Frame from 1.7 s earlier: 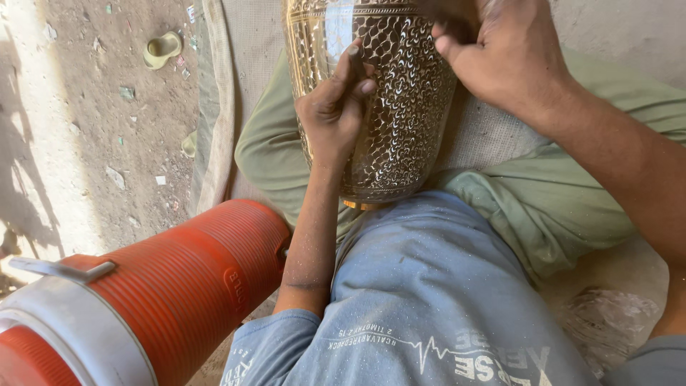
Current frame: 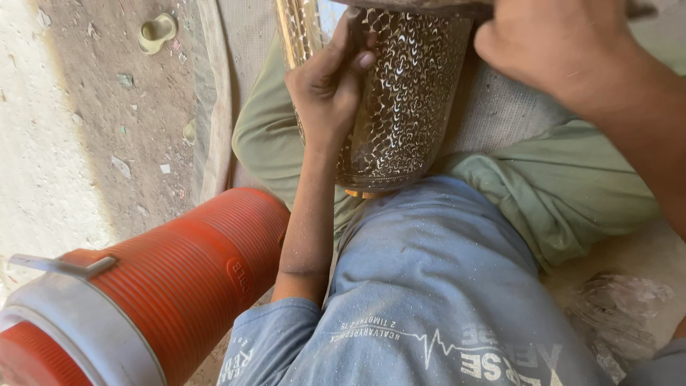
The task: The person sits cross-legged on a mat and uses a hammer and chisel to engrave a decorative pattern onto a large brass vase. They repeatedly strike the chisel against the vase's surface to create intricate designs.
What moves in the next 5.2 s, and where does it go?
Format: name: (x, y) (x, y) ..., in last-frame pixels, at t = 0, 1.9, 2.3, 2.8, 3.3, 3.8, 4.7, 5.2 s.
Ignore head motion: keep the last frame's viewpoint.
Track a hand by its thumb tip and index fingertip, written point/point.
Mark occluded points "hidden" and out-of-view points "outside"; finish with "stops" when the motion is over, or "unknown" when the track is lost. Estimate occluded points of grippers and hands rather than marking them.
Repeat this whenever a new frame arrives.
wooden mallet stick: hidden (446, 35) (449, 25) (464, 4) outside outside outside outside
small metal chisel: (355, 30) (341, 64) (343, 62) (347, 52) (350, 42) (350, 43) (364, 9) (357, 10)
large engraved brass vase: (381, 80) (379, 95) (378, 90) (373, 83) (362, 80) (356, 64) (355, 34) (357, 31)
left hand: (365, 54)/(349, 11) (356, 78)/(340, 43) (355, 76)/(342, 43) (362, 73)/(354, 52) (365, 66)/(348, 21) (369, 64)/(344, 19) (365, 40)/outside (367, 35)/outside

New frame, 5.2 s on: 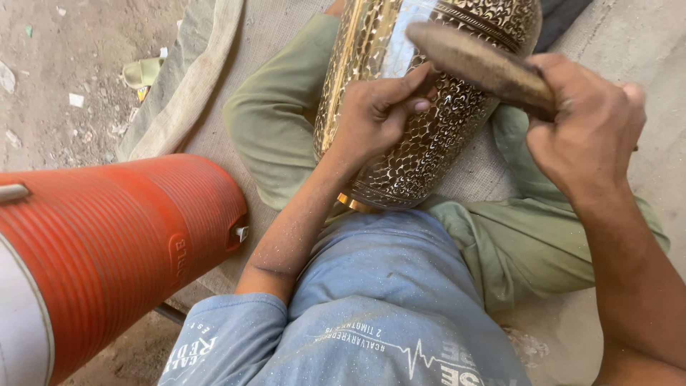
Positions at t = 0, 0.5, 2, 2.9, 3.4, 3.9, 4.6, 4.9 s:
wooden mallet stick: (509, 77) (554, 75) (518, 66) (563, 51) (558, 71) (509, 96) (488, 83) (526, 86)
small metal chisel: (429, 79) (427, 81) (426, 96) (441, 88) (426, 96) (409, 103) (406, 103) (409, 93)
large engraved brass vase: (420, 94) (423, 105) (423, 99) (425, 98) (431, 106) (434, 114) (431, 114) (428, 112)
left hand: (423, 99)/(441, 60) (423, 99)/(435, 77) (431, 107)/(430, 70) (440, 107)/(441, 70) (426, 113)/(431, 78) (417, 116)/(418, 83) (414, 112)/(412, 74) (420, 115)/(413, 72)
right hand: (526, 102)/(527, 68) (532, 103)/(536, 69) (560, 79)/(537, 51) (547, 88)/(546, 56) (562, 101)/(546, 66) (536, 121)/(537, 95) (518, 109)/(524, 95) (564, 121)/(565, 94)

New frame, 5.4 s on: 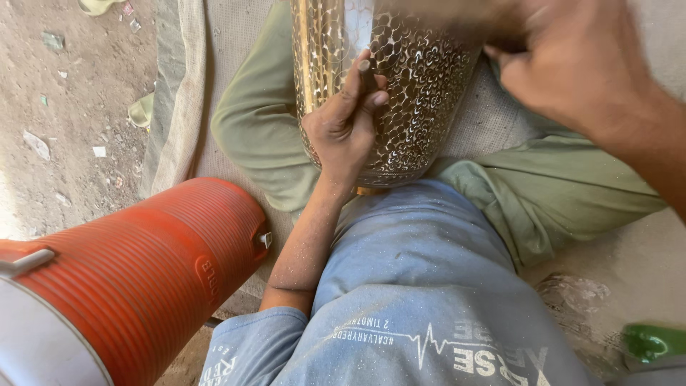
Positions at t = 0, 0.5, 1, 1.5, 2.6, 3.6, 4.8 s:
wooden mallet stick: (477, 17) (452, 25) (482, 37) (447, 60) (457, 56) (470, 58) (450, 78)
small metal chisel: (366, 77) (362, 79) (358, 83) (357, 94) (358, 94) (370, 106) (370, 116)
large engraved brass vase: (384, 77) (382, 80) (380, 87) (381, 90) (377, 99) (378, 98) (386, 105)
left hand: (371, 91)/(363, 54) (373, 92)/(359, 57) (369, 96)/(358, 67) (370, 100)/(359, 72) (366, 106)/(354, 72) (378, 117)/(365, 83) (380, 120)/(367, 92)
right hand: (482, 50)/(485, 34) (494, 56)/(477, 29) (490, 64)/(464, 33) (484, 73)/(467, 40) (507, 84)/(503, 58) (519, 79)/(506, 48) (498, 85)/(474, 56)

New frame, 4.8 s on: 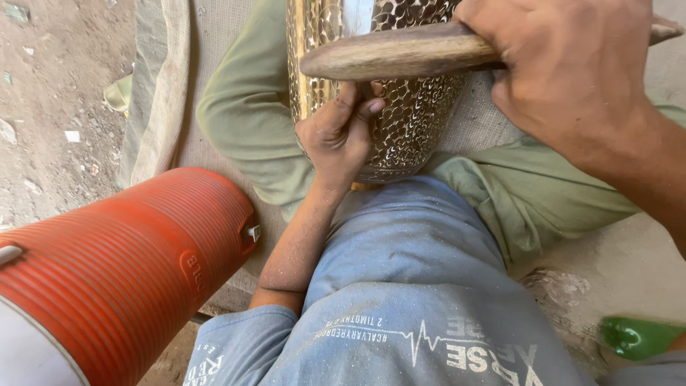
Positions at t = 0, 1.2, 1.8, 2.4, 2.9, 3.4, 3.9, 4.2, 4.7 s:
wooden mallet stick: (450, 49) (470, 40) (432, 51) (460, 45) (432, 80) (498, 42) (459, 47) (423, 80) (465, 34)
small metal chisel: (363, 91) (354, 90) (359, 89) (359, 111) (354, 122) (356, 114) (357, 118) (362, 121) (365, 108)
large engraved brass vase: (381, 79) (375, 81) (372, 81) (368, 79) (367, 83) (371, 88) (366, 89) (368, 80) (367, 75)
left hand: (374, 96)/(361, 63) (365, 101)/(353, 69) (365, 97)/(355, 66) (361, 120)/(354, 86) (364, 126)/(346, 99) (360, 124)/(349, 94) (366, 122)/(344, 101) (369, 119)/(351, 98) (367, 116)/(354, 90)
right hand: (500, 59)/(477, 24) (484, 77)/(469, 41) (482, 69)/(459, 44) (475, 80)/(463, 36) (471, 104)/(443, 69) (489, 85)/(462, 52) (451, 82)/(431, 48) (489, 86)/(443, 46) (478, 67)/(446, 26)

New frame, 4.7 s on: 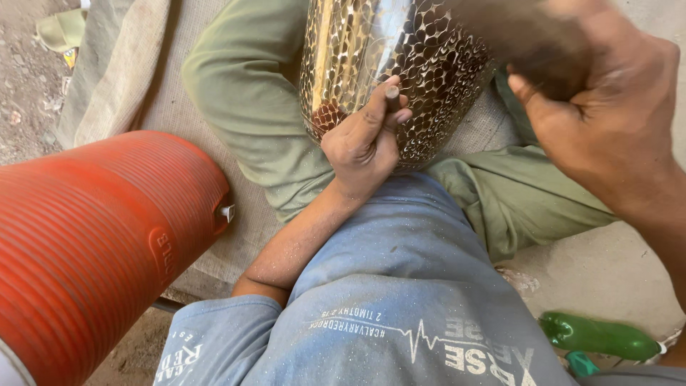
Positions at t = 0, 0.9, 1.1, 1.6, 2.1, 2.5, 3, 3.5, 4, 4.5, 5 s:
wooden mallet stick: (531, 43) (541, 27) (533, 30) (515, 49) (536, 55) (479, 32) (541, 29) (471, 35) outside (477, 24) (451, 46)
small metal chisel: (392, 100) (401, 92) (400, 92) (397, 75) (385, 78) (379, 73) (379, 72) (386, 72) (398, 58) (396, 59) (377, 77)
large engraved brass vase: (401, 64) (400, 58) (399, 56) (396, 68) (397, 70) (394, 66) (390, 65) (380, 64) (389, 42) (386, 31) (386, 54)
left hand: (389, 107)/(388, 78) (397, 103)/(395, 72) (395, 103)/(396, 76) (391, 90)/(403, 47) (368, 97)/(390, 56) (375, 87)/(379, 47) (376, 86)/(374, 49) (389, 81)/(382, 46) (389, 78)/(391, 32) (392, 73)/(395, 24) (377, 83)/(378, 41)
right hand: (531, 79)/(516, 32) (512, 70)/(504, 26) (551, 71)/(509, 46) (544, 87)/(542, 53) (522, 95)/(517, 60) (524, 73)/(520, 44) (516, 46)/(501, 25) (539, 47)/(501, 12) (533, 43)/(535, 5) (530, 32)/outside (511, 83)/(510, 32)

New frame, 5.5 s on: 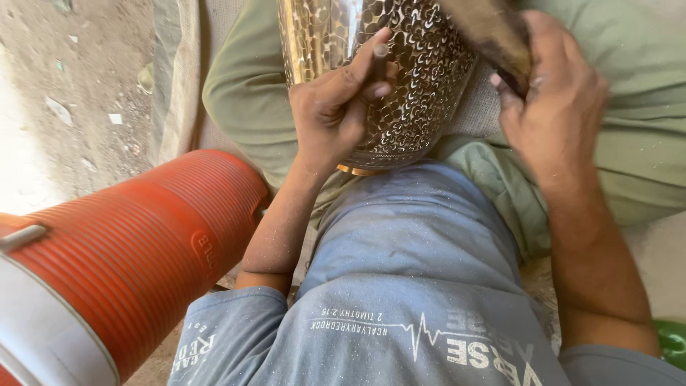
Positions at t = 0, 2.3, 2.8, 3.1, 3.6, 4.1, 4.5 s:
wooden mallet stick: (495, 38) outside outside outside outside (467, 21) (461, 53)
small metal chisel: (379, 61) (326, 38) (330, 40) (332, 32) (323, 3) (382, 26) (384, 45)
large engraved brass vase: (377, 69) (380, 35) (381, 37) (384, 26) (387, 20) (380, 22) (373, 28)
left hand: (377, 76)/(381, 28) (339, 57)/(322, 9) (343, 53)/(324, 7) (347, 53)/(328, 2) (349, 33)/outside (376, 47)/outside (371, 49)/(407, 18)
right hand: (492, 72)/(527, 19) (464, 1)/outside (481, 7)/outside (466, 7)/outside (513, 30)/outside (468, 66)/(490, 33) (466, 72)/(499, 38)

